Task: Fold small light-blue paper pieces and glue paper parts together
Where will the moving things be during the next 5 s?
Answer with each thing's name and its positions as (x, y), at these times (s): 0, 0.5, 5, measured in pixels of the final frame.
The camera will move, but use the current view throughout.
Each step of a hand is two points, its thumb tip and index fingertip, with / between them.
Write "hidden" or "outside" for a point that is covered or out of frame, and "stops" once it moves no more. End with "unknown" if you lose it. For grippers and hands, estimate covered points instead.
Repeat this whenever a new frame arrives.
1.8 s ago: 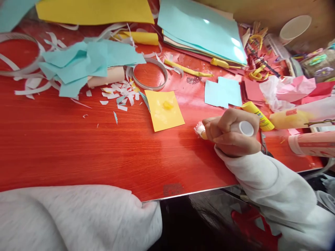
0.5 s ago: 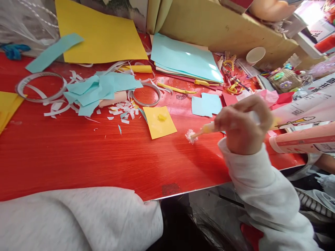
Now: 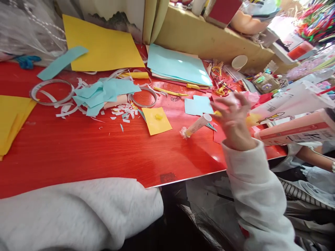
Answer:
right hand: (225, 125)/(233, 102) (205, 160)/(231, 146) outside

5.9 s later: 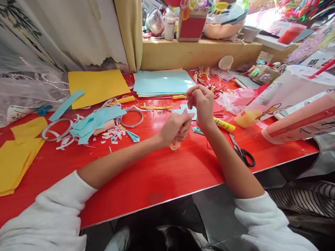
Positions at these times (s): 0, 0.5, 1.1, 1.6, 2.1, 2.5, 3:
translucent glue bottle with yellow glue: (177, 138) (176, 132) (176, 121) (166, 105) (148, 94) (136, 86) (147, 96)
left hand: (195, 111)/(180, 129) (194, 106)/(179, 126) (185, 86)/(174, 113) (170, 77)/(168, 108) unknown
right hand: (194, 91)/(188, 94) (196, 90)/(191, 93) (198, 89)/(191, 94) (202, 88)/(195, 93) (183, 136)/(173, 133) (181, 154)/(171, 144) (182, 153)/(172, 145)

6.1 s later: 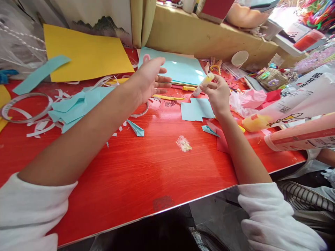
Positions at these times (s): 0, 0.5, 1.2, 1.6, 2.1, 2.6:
left hand: (166, 60)/(166, 71) (179, 119)/(180, 123) (180, 147)/(183, 150) (179, 145)/(187, 143) (180, 143)/(185, 144) (179, 147)/(191, 147)

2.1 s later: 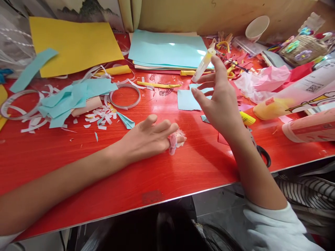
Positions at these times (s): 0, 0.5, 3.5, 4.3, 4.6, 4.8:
left hand: (170, 136)/(178, 136) (170, 140)/(185, 140) (163, 126)/(175, 135) (166, 120)/(181, 105) (175, 108)/(178, 109) (177, 109)/(173, 115)
right hand: (192, 90)/(207, 56) (199, 93)/(212, 63) (201, 94)/(210, 67) (198, 95)/(200, 77) (197, 95)/(198, 79) (197, 95)/(197, 79)

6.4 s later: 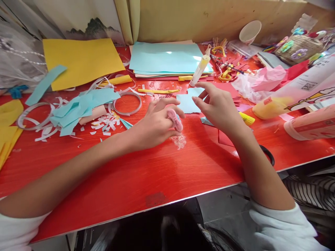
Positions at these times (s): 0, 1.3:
left hand: (182, 135)/(180, 132) (171, 165)/(179, 149)

